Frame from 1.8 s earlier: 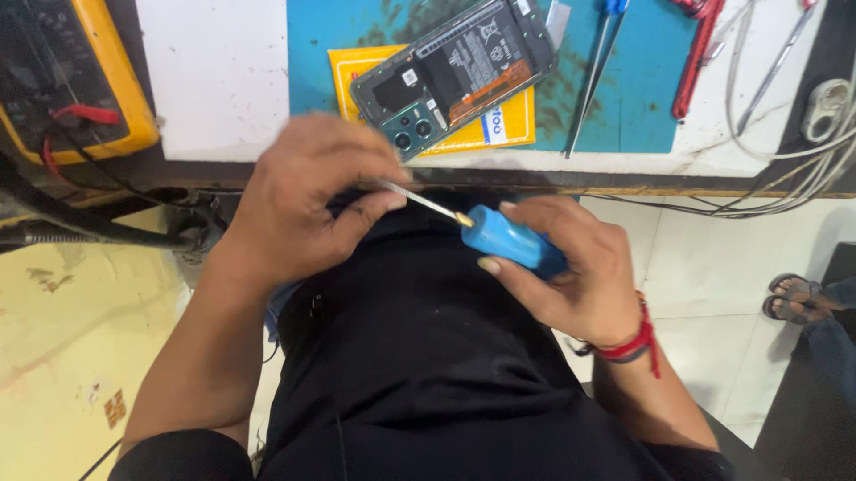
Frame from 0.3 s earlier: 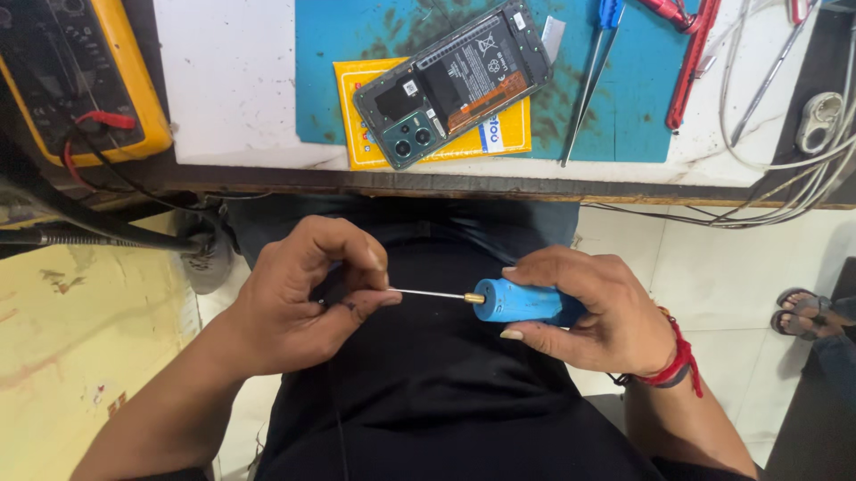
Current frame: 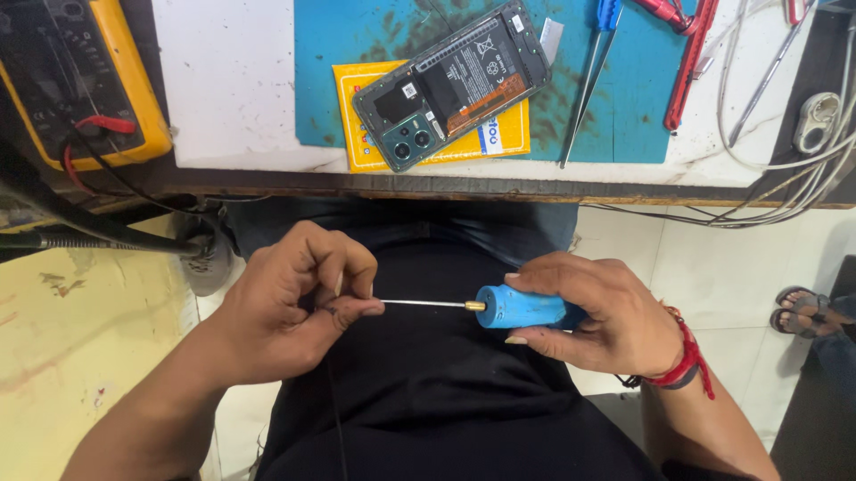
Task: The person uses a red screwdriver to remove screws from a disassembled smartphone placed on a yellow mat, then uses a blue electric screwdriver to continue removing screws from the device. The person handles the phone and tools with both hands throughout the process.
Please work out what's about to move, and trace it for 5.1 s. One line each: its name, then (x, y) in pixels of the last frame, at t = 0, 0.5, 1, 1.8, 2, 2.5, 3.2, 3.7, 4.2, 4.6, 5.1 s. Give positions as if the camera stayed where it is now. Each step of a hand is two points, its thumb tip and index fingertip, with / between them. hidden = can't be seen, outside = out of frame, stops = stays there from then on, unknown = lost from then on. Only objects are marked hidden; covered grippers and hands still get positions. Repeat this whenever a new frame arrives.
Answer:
blue electric screwdriver: (519, 309) (583, 253) (514, 181) (569, 215) (571, 209) (557, 205) (548, 199) (539, 190) (533, 183) (531, 181) (522, 175)
disassembled smartphone: (452, 86) (452, 86) (452, 86) (438, 107) (440, 107) (442, 106) (440, 105) stops
left hand: (372, 304)/(329, 282) (276, 269)/(229, 242) (445, 192)/(384, 80) (502, 227)/(479, 140) (505, 222)/(476, 110) (503, 215)/(478, 103) (504, 217)/(476, 101) (502, 219)/(474, 100) (497, 216)/(478, 98) (495, 214)/(479, 92) (492, 213)/(479, 91)
right hand: (517, 346)/(513, 281) (568, 277)/(587, 228) (520, 170)/(507, 135) (542, 227)/(585, 189) (543, 223)/(583, 187) (534, 219)/(569, 182) (525, 211)/(560, 172) (518, 204)/(553, 162) (512, 196)/(548, 155) (509, 196)/(546, 153) (502, 192)/(539, 148)

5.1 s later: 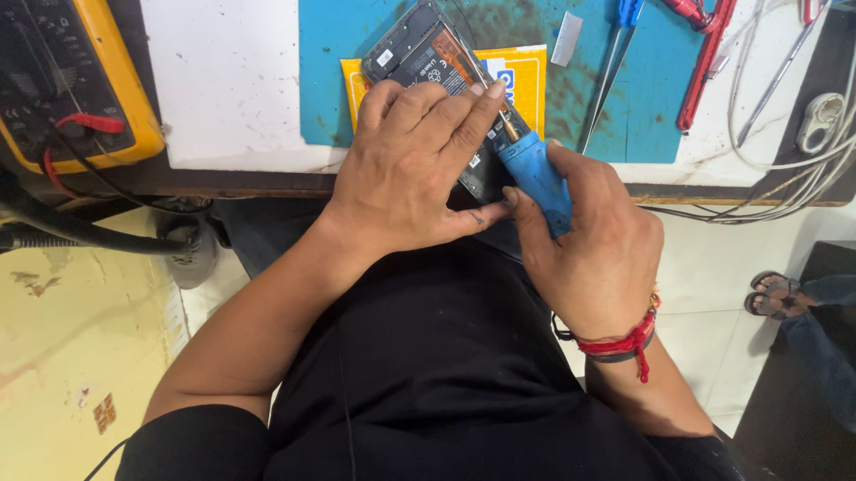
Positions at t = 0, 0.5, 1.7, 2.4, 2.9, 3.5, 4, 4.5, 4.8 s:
blue electric screwdriver: (536, 176) (531, 170) (523, 160) (547, 163) (580, 210) (568, 276) (595, 200) (554, 198) (550, 198)
disassembled smartphone: (447, 102) (449, 102) (451, 104) (459, 106) (463, 122) (472, 150) (471, 138) (421, 120) (413, 121)
left hand: (501, 213)/(496, 89) (502, 214)/(497, 86) (505, 214)/(501, 88) (499, 231)/(504, 84) (477, 192)/(428, 58) (418, 234)/(421, 226) (441, 184)/(418, 109) (469, 171)/(479, 94) (473, 154)/(489, 98)
right hand: (514, 193)/(556, 150) (508, 188)/(549, 144) (503, 182)/(539, 136) (523, 176)/(568, 134) (550, 218)/(594, 182) (557, 307)/(560, 247) (578, 215)/(611, 179) (530, 207)/(571, 173) (527, 207)/(566, 177)

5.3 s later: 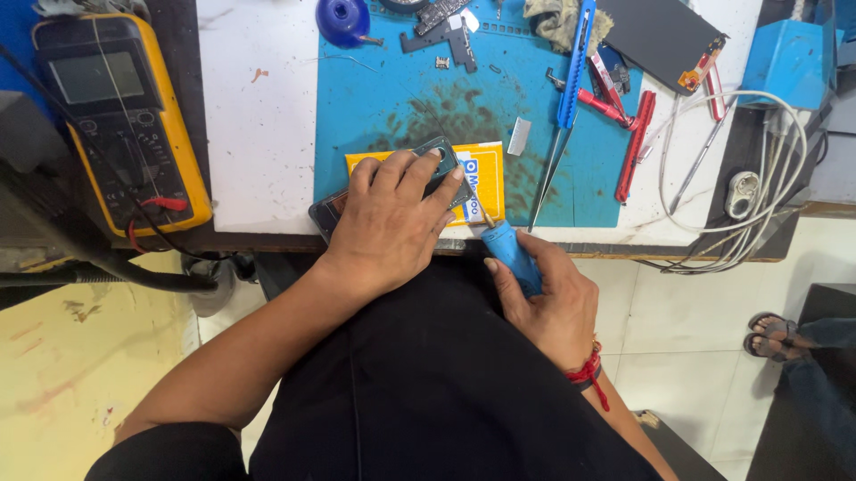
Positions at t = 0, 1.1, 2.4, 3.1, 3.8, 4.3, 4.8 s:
disassembled smartphone: (389, 194) (387, 193) (386, 193) (379, 187) (371, 175) (364, 148) (367, 130)
left hand: (444, 215)/(453, 170) (442, 215)/(452, 172) (444, 217)/(452, 174) (419, 217)/(449, 184) (405, 222)/(441, 191) (429, 228)/(431, 203) (413, 215)/(434, 185)

